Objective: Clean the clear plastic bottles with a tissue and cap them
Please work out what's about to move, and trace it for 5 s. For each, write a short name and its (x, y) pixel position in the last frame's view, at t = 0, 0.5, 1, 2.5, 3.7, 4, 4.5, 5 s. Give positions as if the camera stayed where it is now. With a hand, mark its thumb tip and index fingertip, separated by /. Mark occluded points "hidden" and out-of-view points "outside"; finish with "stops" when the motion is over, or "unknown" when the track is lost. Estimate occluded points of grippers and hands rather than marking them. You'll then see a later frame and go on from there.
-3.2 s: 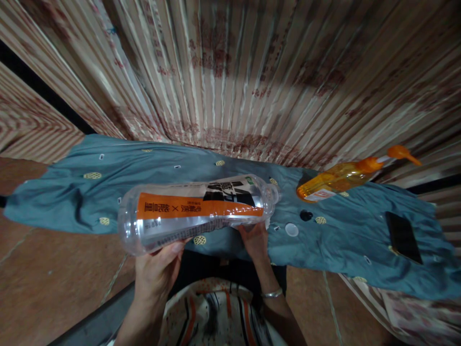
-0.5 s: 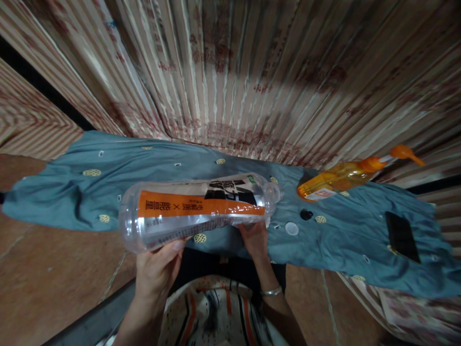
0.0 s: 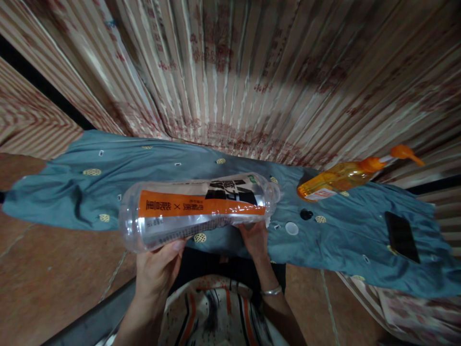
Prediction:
left hand: (192, 234)/(168, 200) (190, 237)/(166, 198) (187, 237)/(166, 203) (186, 235)/(166, 212) (186, 235)/(170, 223) (184, 235)/(163, 204) (183, 236)/(168, 222) (185, 236)/(169, 222)

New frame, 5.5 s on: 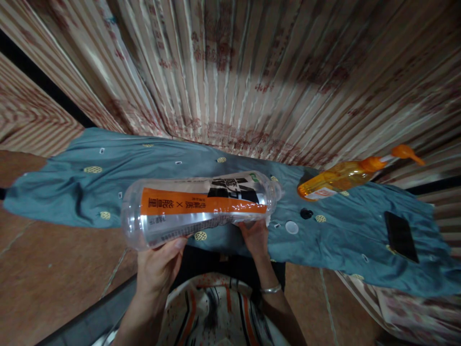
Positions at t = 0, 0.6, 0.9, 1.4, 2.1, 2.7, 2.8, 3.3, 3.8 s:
left hand: (186, 234)/(169, 218) (187, 232)/(167, 212) (188, 232)/(166, 208) (190, 233)/(169, 207) (188, 233)/(167, 201) (188, 233)/(169, 200) (190, 233)/(169, 198) (186, 233)/(168, 207) (190, 232)/(170, 201)

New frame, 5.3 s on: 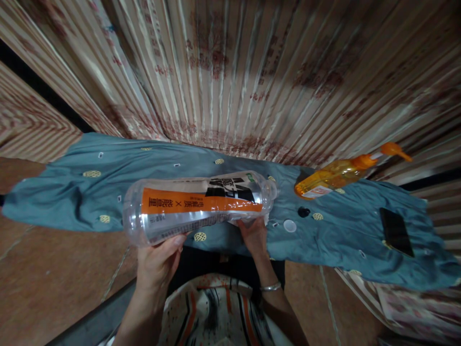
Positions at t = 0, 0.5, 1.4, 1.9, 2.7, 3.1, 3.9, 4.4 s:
left hand: (186, 233)/(170, 218) (188, 232)/(171, 215) (186, 229)/(169, 206) (187, 229)/(168, 202) (186, 228)/(170, 213) (187, 229)/(170, 217) (185, 229)/(171, 221) (187, 228)/(171, 212)

